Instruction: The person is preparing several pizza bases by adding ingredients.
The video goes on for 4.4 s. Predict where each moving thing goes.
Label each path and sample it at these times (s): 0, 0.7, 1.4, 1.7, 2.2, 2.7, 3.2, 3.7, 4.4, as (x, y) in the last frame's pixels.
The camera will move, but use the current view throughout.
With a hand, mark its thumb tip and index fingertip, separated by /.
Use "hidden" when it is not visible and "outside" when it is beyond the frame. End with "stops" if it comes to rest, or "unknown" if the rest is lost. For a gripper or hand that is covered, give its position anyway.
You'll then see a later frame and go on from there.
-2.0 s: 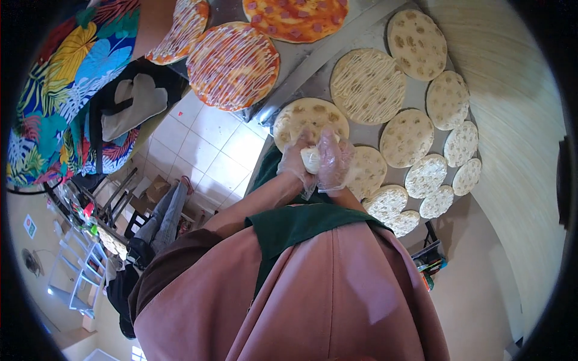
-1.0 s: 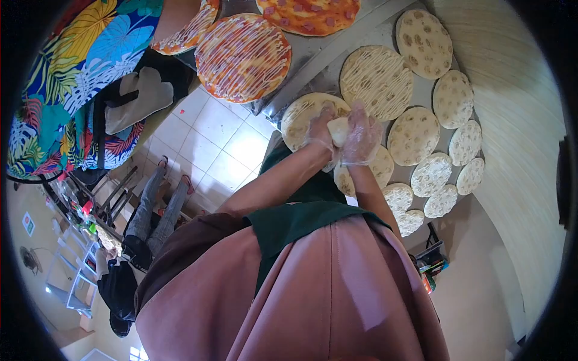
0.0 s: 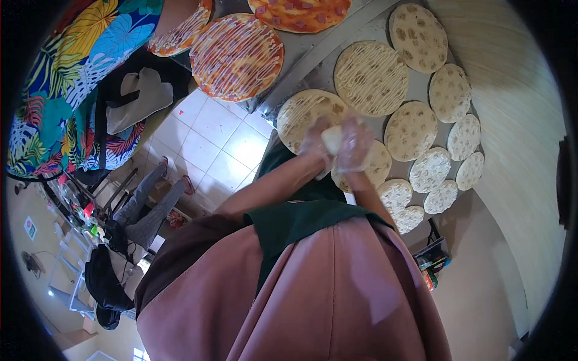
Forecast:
piping bag of white sauce: (332, 139) (307, 168) (339, 137) (312, 172) (319, 172) (325, 172) (332, 168) (354, 156) (332, 173)
left hand: (326, 124)/(331, 126) (321, 154)/(316, 149) (336, 123)/(339, 126) (329, 166)/(322, 158) (336, 166)/(329, 161) (330, 155)/(333, 155) (339, 152)/(342, 154) (357, 144)/(355, 145) (333, 151)/(338, 156)
right hand: (341, 130)/(342, 116) (319, 152)/(320, 140) (350, 126)/(354, 117) (329, 150)/(329, 149) (330, 155)/(332, 149) (337, 152)/(339, 154) (342, 155)/(347, 144) (363, 148)/(373, 133) (340, 163)/(352, 147)

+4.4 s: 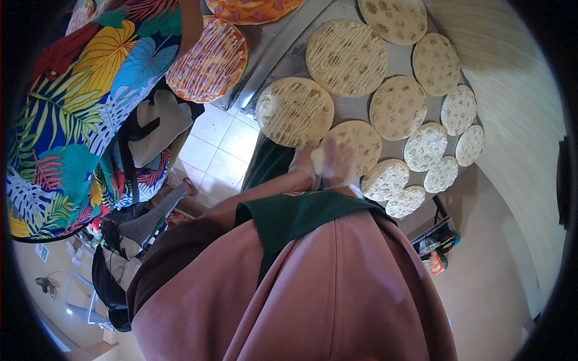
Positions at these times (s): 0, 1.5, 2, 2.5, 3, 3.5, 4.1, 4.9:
piping bag of white sauce: (318, 160) (320, 167) (330, 154) (344, 149) (400, 132) (403, 119) (396, 133) (414, 115)
left hand: (316, 137)/(323, 142) (317, 145)/(327, 148) (320, 139)/(328, 141) (338, 128)/(354, 134) (397, 105)/(396, 121) (396, 106)/(387, 103) (392, 107)/(394, 117) (408, 93)/(403, 104)
right hand: (323, 149)/(334, 131) (332, 155)/(336, 138) (336, 148)/(342, 139) (367, 134)/(359, 133) (442, 125)/(423, 134) (424, 106)/(430, 100) (416, 120)/(432, 112) (428, 106)/(434, 106)

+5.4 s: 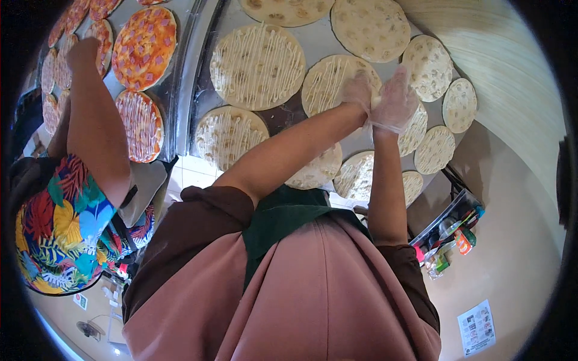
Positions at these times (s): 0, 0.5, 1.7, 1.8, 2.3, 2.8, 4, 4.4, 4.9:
piping bag of white sauce: (376, 101) (378, 102) (353, 162) (365, 140) (372, 136) (385, 129) (370, 157) (378, 140) (375, 151)
left hand: (363, 79)/(366, 88) (366, 83)/(367, 93) (352, 135)/(352, 137) (362, 118)/(362, 120) (367, 115)/(368, 117) (374, 109)/(377, 114) (370, 121)/(370, 134) (367, 111)/(369, 123) (363, 121)/(368, 137)
right hand: (381, 90)/(399, 73) (380, 92)/(395, 77) (364, 137)/(378, 125) (374, 123)/(389, 107) (388, 121)/(395, 109) (392, 113)/(411, 101) (391, 126)/(384, 132) (389, 116)/(389, 119) (397, 120)/(387, 140)

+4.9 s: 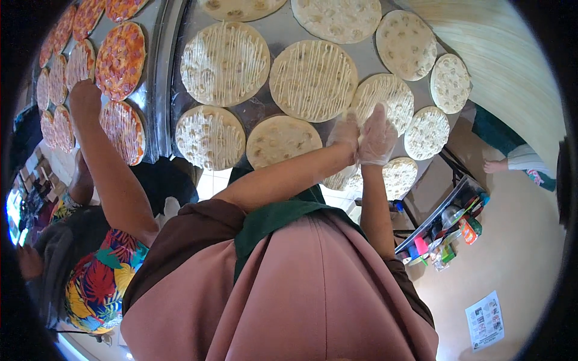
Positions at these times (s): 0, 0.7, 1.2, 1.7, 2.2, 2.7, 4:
piping bag of white sauce: (360, 138) (375, 126) (322, 84) (328, 90) (314, 88) (296, 171) (372, 263)
left hand: (347, 108)/(354, 125) (364, 100)/(370, 117) (302, 57)/(323, 65) (308, 63)/(325, 74) (296, 65)/(313, 75) (287, 146)/(295, 161) (339, 268)/(351, 256)
right hand: (378, 102)/(369, 124) (390, 100)/(382, 120) (324, 61)/(327, 43) (330, 73)/(338, 59) (311, 66)/(317, 56) (310, 149)/(289, 172) (367, 268)/(368, 259)

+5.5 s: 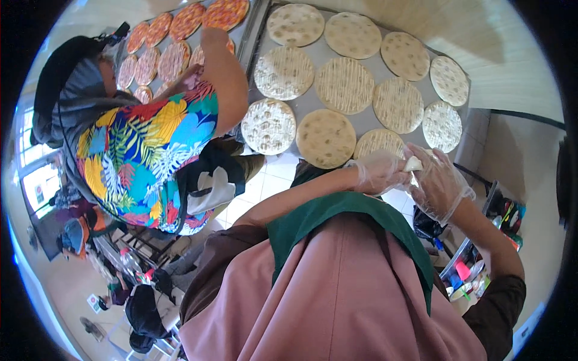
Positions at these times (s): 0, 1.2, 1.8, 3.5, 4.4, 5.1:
piping bag of white sauce: (413, 166) (406, 159) (402, 149) (335, 148) (310, 149) (314, 150)
left hand: (407, 178)/(403, 177) (361, 163)/(368, 161) (357, 158)/(352, 157) (312, 145)/(327, 155) (302, 138)/(317, 140) (313, 153)/(311, 137)
right hand: (410, 183)/(408, 161) (405, 168)/(401, 164) (413, 156)/(410, 143) (333, 157)/(343, 161) (316, 121)/(310, 137) (306, 134)/(309, 133)

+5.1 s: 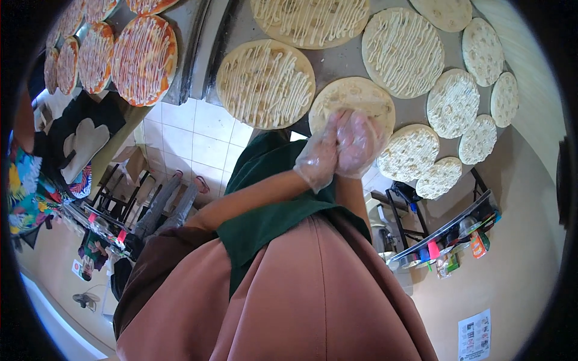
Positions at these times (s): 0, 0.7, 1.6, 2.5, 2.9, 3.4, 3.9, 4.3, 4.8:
piping bag of white sauce: (343, 144) (338, 167) (346, 171) (381, 129) (381, 133) (377, 149) (376, 163) (367, 178) (372, 179)
left hand: (336, 140)/(335, 112) (334, 155)/(340, 146) (342, 163)/(343, 150) (371, 108)/(384, 113) (375, 117)/(381, 121) (369, 139)/(379, 134) (373, 148)/(382, 146) (366, 156)/(381, 158) (375, 159)/(382, 154)
right hand: (341, 123)/(347, 125) (338, 146)/(340, 148) (345, 153)/(350, 150) (394, 103)/(388, 114) (389, 108)/(389, 114) (388, 124)/(386, 135) (389, 138)/(385, 149) (380, 154)/(376, 164) (387, 152)/(384, 165)

